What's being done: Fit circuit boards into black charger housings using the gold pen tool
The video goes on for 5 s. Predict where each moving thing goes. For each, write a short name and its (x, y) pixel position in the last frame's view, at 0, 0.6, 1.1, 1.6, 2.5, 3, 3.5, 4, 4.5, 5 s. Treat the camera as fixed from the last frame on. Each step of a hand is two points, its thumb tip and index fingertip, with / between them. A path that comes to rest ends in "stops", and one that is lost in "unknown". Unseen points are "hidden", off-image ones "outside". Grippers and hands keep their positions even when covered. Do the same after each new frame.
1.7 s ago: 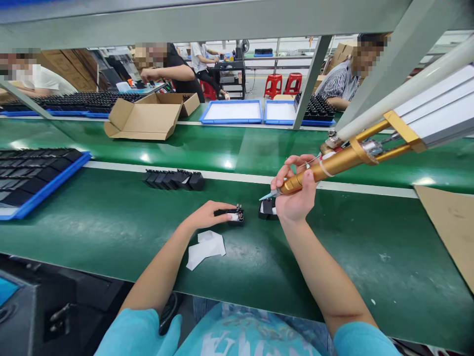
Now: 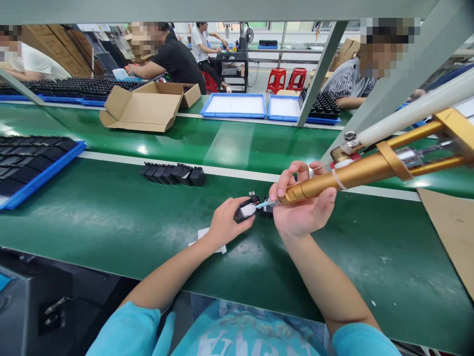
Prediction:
gold pen dispenser tool: (363, 171) (369, 182) (361, 167) (363, 164) stops
black charger housing: (246, 210) (255, 217) (239, 202) (249, 212) (246, 212) (247, 212) (244, 202) (245, 203) (237, 204) (234, 204)
left hand: (251, 215)/(250, 200) (261, 222)/(259, 204) (244, 207)/(239, 200) (256, 223)/(253, 195) (252, 220)/(255, 211) (252, 220)/(252, 212) (241, 213)/(241, 186) (235, 196)/(232, 198) (243, 210)/(244, 186) (243, 203)/(244, 192)
right hand: (333, 186)/(313, 166) (334, 197)/(306, 182) (343, 182)/(316, 163) (342, 176)/(317, 159) (340, 178)/(318, 160) (339, 177)/(317, 160) (338, 177)/(318, 161) (337, 176)/(317, 159) (335, 176)/(318, 160) (333, 175)/(317, 160)

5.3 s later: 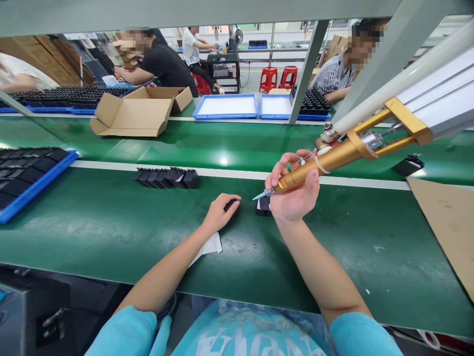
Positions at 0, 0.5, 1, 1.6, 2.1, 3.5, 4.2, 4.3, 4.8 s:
gold pen dispenser tool: (339, 155) (339, 156) (339, 155) (342, 150) (342, 148) (380, 155) stops
black charger housing: (230, 206) (235, 208) (222, 203) (222, 204) (223, 206) (252, 229) (247, 242) (257, 236) (253, 239)
left hand: (237, 202)/(240, 199) (241, 210)/(241, 198) (219, 189)/(229, 188) (216, 195)/(224, 186) (220, 202)/(228, 190) (253, 239)/(253, 224) (237, 219)/(243, 207) (236, 218)/(243, 207) (235, 211)/(245, 207)
right hand: (315, 168)/(300, 155) (313, 168)/(300, 155) (313, 168)/(301, 155) (313, 162)/(306, 160) (314, 161)/(306, 160) (289, 230)/(290, 213) (248, 250)/(245, 225) (251, 245)/(248, 220) (253, 233)/(250, 221)

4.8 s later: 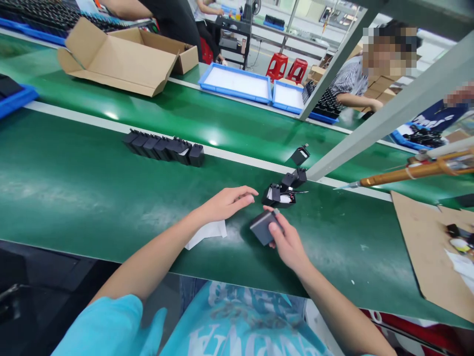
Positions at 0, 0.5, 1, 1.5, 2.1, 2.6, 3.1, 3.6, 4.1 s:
gold pen dispenser tool: (406, 173) (406, 173) (406, 173) (406, 173) (406, 173) (406, 173) (406, 173) (406, 173) (455, 189)
black charger housing: (264, 227) (258, 217) (253, 208) (212, 158) (193, 154) stops
black charger housing: (300, 155) (300, 155) (300, 155) (300, 155) (300, 155) (237, 140) (251, 202) (253, 198) (249, 202)
left hand: (251, 198)/(258, 195) (267, 234)/(270, 199) (260, 228)/(262, 187) (182, 159)/(181, 141) (193, 156)/(183, 144) (200, 155)/(188, 139) (244, 206)/(253, 176) (256, 205)/(255, 177) (241, 189)/(243, 189)
right hand: (267, 222)/(260, 210) (257, 202)/(248, 220) (255, 193)/(246, 207) (210, 151)/(216, 147) (205, 151)/(206, 134) (236, 144)/(241, 129) (256, 208)/(258, 184) (393, 186)/(438, 173) (369, 184)/(378, 169)

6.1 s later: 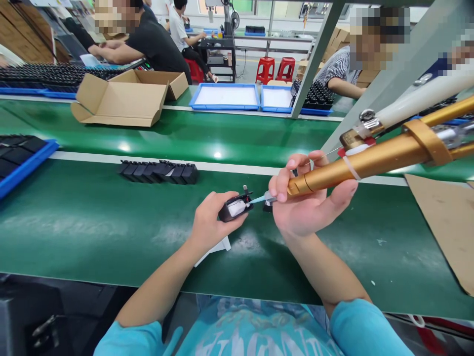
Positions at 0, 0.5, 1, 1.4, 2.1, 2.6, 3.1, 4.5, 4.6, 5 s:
black charger housing: (236, 208) (247, 208) (251, 211) (240, 199) (219, 197) (217, 199) (214, 202) (215, 210) (217, 207) (213, 206)
left hand: (243, 211)/(238, 197) (250, 214)/(248, 198) (256, 219)/(251, 201) (244, 208)/(241, 192) (226, 191)/(230, 189) (224, 200)/(230, 190) (223, 207)/(222, 197) (223, 218)/(225, 202) (223, 209)/(222, 192) (207, 192)/(212, 180)
right hand: (357, 175)/(312, 159) (356, 182)/(318, 156) (355, 186)/(314, 171) (376, 183)/(321, 148) (354, 167)/(322, 144) (354, 166)/(323, 144) (352, 165)/(324, 143) (347, 160)/(322, 142) stops

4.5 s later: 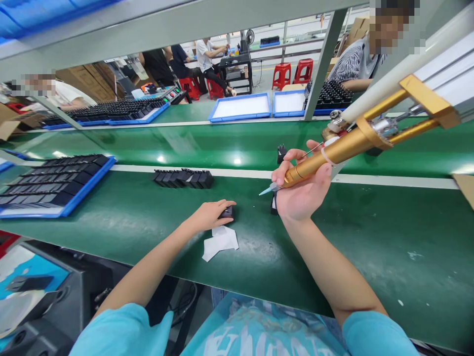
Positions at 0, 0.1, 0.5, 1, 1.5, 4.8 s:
black charger housing: (226, 212) (227, 209) (222, 207) (219, 181) (217, 208) (325, 206)
left hand: (233, 219)/(236, 204) (232, 210)/(233, 195) (217, 194)/(223, 184) (214, 172)/(220, 169) (203, 199)/(221, 186) unknown
right hand: (329, 162)/(309, 146) (330, 162)/(309, 147) (329, 160)/(312, 145) (325, 159)/(313, 145) (329, 156)/(313, 144) (314, 158)/(310, 145)

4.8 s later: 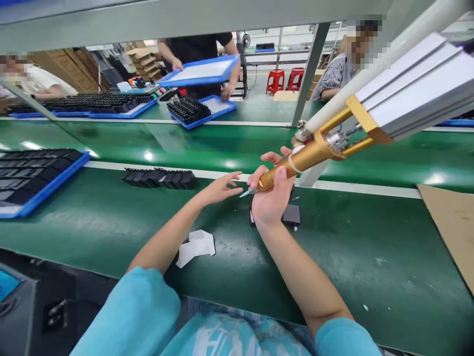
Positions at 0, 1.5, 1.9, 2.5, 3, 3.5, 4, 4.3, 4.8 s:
gold pen dispenser tool: (310, 155) (320, 153) (321, 151) (321, 151) (315, 153) (316, 154) (317, 152) (323, 146) (324, 147)
white wiping cloth: (196, 247) (144, 276) (162, 270) (194, 260) (188, 261) (183, 265) (183, 261) stops
right hand: (282, 168)/(281, 154) (295, 161)/(289, 152) (299, 161)/(292, 153) (300, 157)/(294, 151) (301, 156)/(292, 151) (299, 155)/(292, 152) (299, 156)/(294, 150) (298, 157)/(294, 150) (294, 157)/(296, 157)

